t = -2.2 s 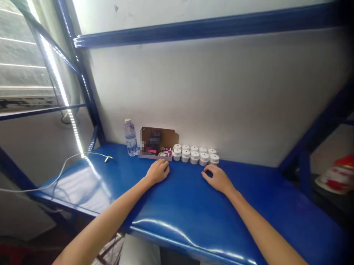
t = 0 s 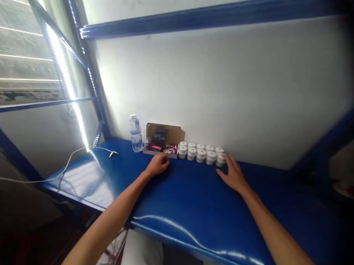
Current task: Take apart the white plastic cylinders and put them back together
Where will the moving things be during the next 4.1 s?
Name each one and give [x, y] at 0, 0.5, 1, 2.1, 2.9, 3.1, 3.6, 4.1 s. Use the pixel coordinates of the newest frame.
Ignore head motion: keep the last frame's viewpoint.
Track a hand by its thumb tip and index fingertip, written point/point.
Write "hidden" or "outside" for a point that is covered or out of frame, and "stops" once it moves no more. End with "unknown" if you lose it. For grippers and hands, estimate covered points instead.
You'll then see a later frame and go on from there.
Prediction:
white plastic cylinder cap: [221, 157] [199, 177] [201, 178] [227, 164] [230, 156] stops
white plastic cylinder body: [220, 162] [193, 179] [193, 178] [175, 163] [161, 156] [160, 155] [157, 153] hidden
left hand: [168, 161]/[167, 164] [194, 187]/[191, 175] [199, 188]/[195, 175] [176, 169]/[176, 162] [162, 159]/[160, 153] [160, 158]/[159, 152] [158, 156]/[156, 151] [164, 155]/[163, 149]
right hand: [219, 168]/[223, 156] [196, 172]/[199, 174] [199, 166]/[195, 176] [224, 167]/[226, 158] [223, 168]/[225, 159] [222, 168]/[225, 158] [223, 168]/[223, 159] [213, 168]/[219, 152]

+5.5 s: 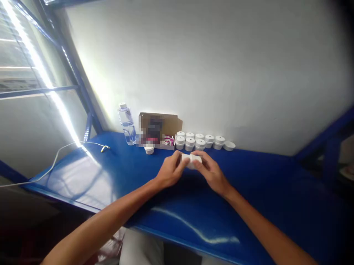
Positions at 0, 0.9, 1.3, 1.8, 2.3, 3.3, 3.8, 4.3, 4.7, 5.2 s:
white plastic cylinder cap: [195, 160] [225, 154] [233, 152] stops
white plastic cylinder body: [186, 160] [179, 161] [170, 155] [181, 162] [161, 150] [141, 145] stops
white plastic cylinder cap: [200, 143] [200, 143] [200, 143] [200, 143] [200, 143] [200, 143] [201, 150] [193, 164] [193, 164] [201, 143]
white plastic cylinder body: [200, 148] [200, 148] [200, 148] [200, 148] [200, 148] [200, 148] [199, 156] [186, 169] [186, 167] [200, 148]
left hand: [189, 160]/[186, 162] [183, 168]/[181, 160] [172, 160]/[171, 153] [183, 169]/[182, 157] [164, 155]/[161, 147] [145, 149]/[139, 143] [163, 148]/[160, 145] [190, 178]/[186, 168] [187, 175]/[187, 164] [185, 174]/[184, 169]

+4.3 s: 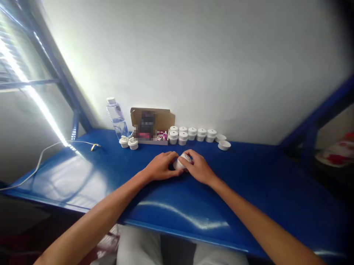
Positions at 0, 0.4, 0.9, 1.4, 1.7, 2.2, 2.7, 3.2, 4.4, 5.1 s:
white plastic cylinder cap: [185, 158] [185, 158] [193, 137] stops
white plastic cylinder body: [179, 163] [179, 162] [193, 143] stops
white plastic cylinder cap: [212, 132] [212, 132] [211, 132] [206, 145] [183, 159] [191, 151] [212, 145] [211, 138] stops
white plastic cylinder body: [210, 138] [210, 138] [207, 144] [204, 150] [176, 163] [174, 153] [172, 152] [171, 155] [150, 146] [142, 143]
left hand: [184, 172]/[180, 163] [181, 170]/[180, 159] [179, 169]/[177, 164] [181, 171]/[179, 164] [185, 172]/[182, 159] [171, 144]/[172, 155] [173, 148]/[170, 151] [172, 160]/[171, 151] [153, 148]/[148, 142] [151, 144]/[138, 137]
right hand: [181, 158]/[182, 159] [182, 160]/[184, 154] [195, 136]/[202, 133] [200, 150]/[204, 143] [178, 159]/[181, 162] [191, 156]/[187, 148] [211, 148]/[215, 146] [207, 152]/[208, 142] [206, 148]/[207, 141] [203, 143]/[200, 133]

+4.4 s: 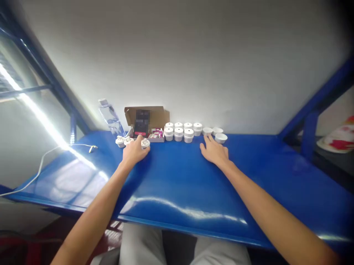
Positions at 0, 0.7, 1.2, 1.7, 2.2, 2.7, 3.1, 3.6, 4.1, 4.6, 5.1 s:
white plastic cylinder cap: [189, 132] [189, 132] [189, 132] [189, 132] [189, 132] [189, 132] [189, 132] [189, 151] [182, 157] [185, 144] [197, 142]
white plastic cylinder body: [188, 138] [188, 138] [188, 138] [188, 138] [188, 138] [188, 138] [188, 138] [186, 158] [176, 158] [165, 148] [169, 151]
white plastic cylinder body: [145, 144] [137, 142] stops
white plastic cylinder cap: [197, 126] [196, 128] [186, 154] [181, 150] [208, 138] stops
white plastic cylinder body: [197, 132] [196, 134] [180, 160] [173, 152] [165, 151] [167, 151] [160, 147] [148, 144] stops
left hand: [149, 146]/[144, 141] [146, 142]/[134, 136] [184, 171]/[179, 156] [175, 151]/[171, 154] [167, 152]/[162, 148] [170, 153]/[165, 149] [164, 153]/[162, 145] [153, 148]/[148, 139] [179, 165]/[180, 156] [165, 142]/[166, 150] [170, 150]/[168, 150]
right hand: [202, 142]/[204, 135] [199, 138]/[196, 128] [179, 153]/[181, 151] [181, 152]/[180, 151] [207, 141]/[210, 137] [210, 140]/[210, 135] [193, 144]/[192, 130] [183, 150]/[189, 149] [180, 146]/[183, 157] [184, 150]/[183, 144] [196, 145]/[201, 143]

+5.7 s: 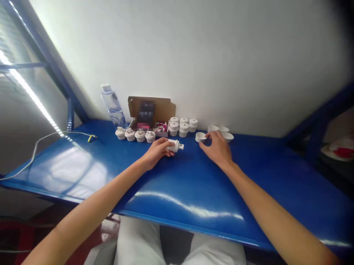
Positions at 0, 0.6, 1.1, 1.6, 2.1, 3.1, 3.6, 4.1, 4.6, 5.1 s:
white plastic cylinder cap: [201, 137] [203, 129] stops
white plastic cylinder body: [175, 146] [175, 145] [175, 145] [169, 147] [161, 139] stops
white plastic cylinder cap: [194, 121] [194, 121] [194, 121] [192, 125] [192, 150] [184, 146] [202, 135] stops
white plastic cylinder body: [192, 128] [192, 128] [192, 128] [191, 131] [189, 157] [177, 148] [170, 142] [166, 144] [155, 144] [124, 145]
left hand: [175, 144]/[173, 144] [175, 142]/[173, 144] [174, 147]/[169, 144] [174, 153]/[172, 143] [166, 146]/[161, 137] [178, 143]/[175, 150] [168, 140]/[170, 143] [168, 150]/[171, 141] [158, 148]/[158, 139] [132, 149]/[124, 138]
right hand: [201, 142]/[204, 140] [195, 147]/[196, 140] [199, 143]/[197, 135] [191, 130]/[190, 124] [184, 148]/[189, 150] [184, 143]/[182, 147] [202, 139]/[204, 135] [188, 148]/[187, 138] [188, 147]/[191, 135] [182, 139]/[181, 124]

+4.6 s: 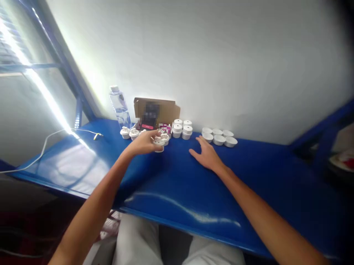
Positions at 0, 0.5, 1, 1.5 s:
white plastic cylinder body: [159, 144] [128, 144] [120, 142] [118, 139]
white plastic cylinder: [187, 132] [186, 134] [186, 150] [187, 155]
left hand: [162, 148]/[161, 140] [135, 148]/[128, 137] [134, 133]/[122, 125] [187, 161]/[188, 150]
right hand: [191, 150]/[194, 137] [185, 141]/[184, 126] [183, 146]/[187, 146] [186, 141]/[185, 154]

